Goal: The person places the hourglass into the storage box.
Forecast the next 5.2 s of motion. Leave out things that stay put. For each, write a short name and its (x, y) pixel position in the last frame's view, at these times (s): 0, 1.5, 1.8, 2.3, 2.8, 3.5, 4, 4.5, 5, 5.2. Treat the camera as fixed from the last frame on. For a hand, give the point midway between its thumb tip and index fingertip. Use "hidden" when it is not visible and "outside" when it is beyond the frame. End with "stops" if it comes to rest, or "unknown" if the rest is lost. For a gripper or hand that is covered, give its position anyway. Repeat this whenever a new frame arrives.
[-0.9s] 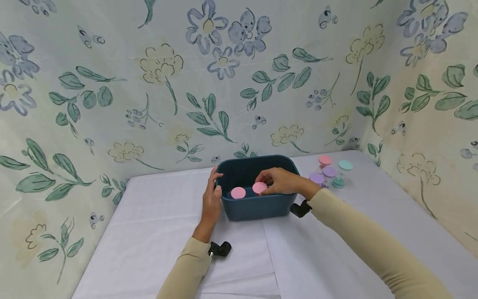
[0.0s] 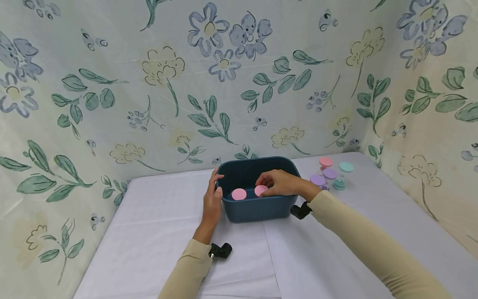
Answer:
right hand: (262, 192) (262, 187) (263, 186) (267, 182) (278, 176) (290, 167) (297, 164) (307, 157) (314, 154) (316, 153)

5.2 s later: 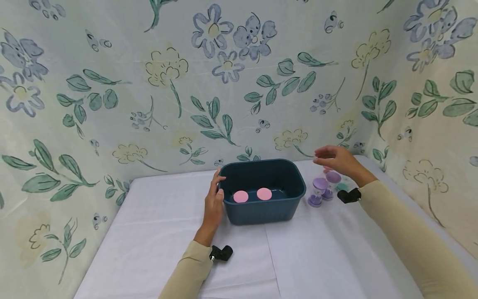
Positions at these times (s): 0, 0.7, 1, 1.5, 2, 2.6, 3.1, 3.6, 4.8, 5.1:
pink hourglass: (327, 171) (327, 171) (327, 171) (327, 171) (327, 169) (327, 169) (327, 169) (327, 168) (319, 156) (314, 154)
right hand: (320, 156) (328, 157) (330, 158) (331, 161) (332, 164) (332, 165) (332, 164) (333, 163) (326, 146) (321, 144)

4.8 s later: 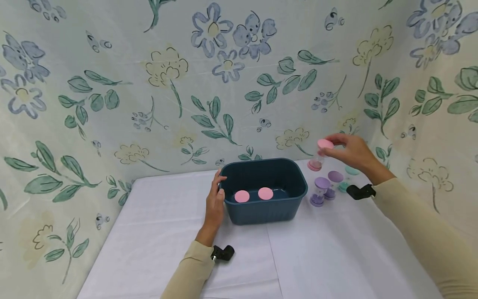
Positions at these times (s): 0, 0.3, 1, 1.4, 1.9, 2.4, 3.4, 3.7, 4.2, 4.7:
pink hourglass: (320, 155) (315, 154) (304, 155) (297, 161) (290, 169) (289, 175) (288, 187) stops
right hand: (328, 145) (323, 144) (310, 144) (302, 150) (294, 160) (292, 167) (290, 181) (289, 183) (290, 186) (289, 188)

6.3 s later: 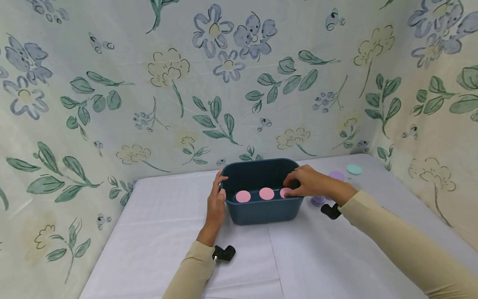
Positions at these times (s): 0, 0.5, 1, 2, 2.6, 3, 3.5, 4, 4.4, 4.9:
right hand: (288, 191) (292, 183) (304, 174) (321, 178) (322, 182) (322, 184) (323, 186) stops

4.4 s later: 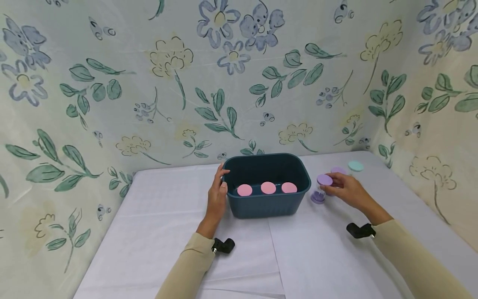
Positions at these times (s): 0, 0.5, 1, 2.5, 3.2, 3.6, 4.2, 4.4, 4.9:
purple hourglass: (321, 189) (321, 189) (318, 188) (322, 161) (314, 150) (299, 152) (276, 157) (269, 159) (258, 163)
right hand: (328, 182) (327, 182) (324, 181) (327, 154) (319, 140) (303, 141) (277, 147) (270, 150) (259, 154)

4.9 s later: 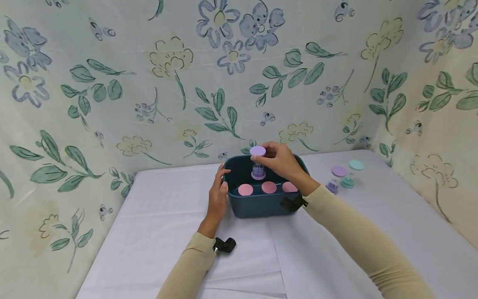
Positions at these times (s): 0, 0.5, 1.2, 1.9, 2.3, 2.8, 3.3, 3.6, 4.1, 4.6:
purple hourglass: (258, 163) (249, 167) (246, 174) (247, 177) stops
right hand: (259, 154) (250, 161) (247, 168) (248, 174) (249, 175) (248, 175) (247, 175) (249, 172) (252, 164) (268, 159)

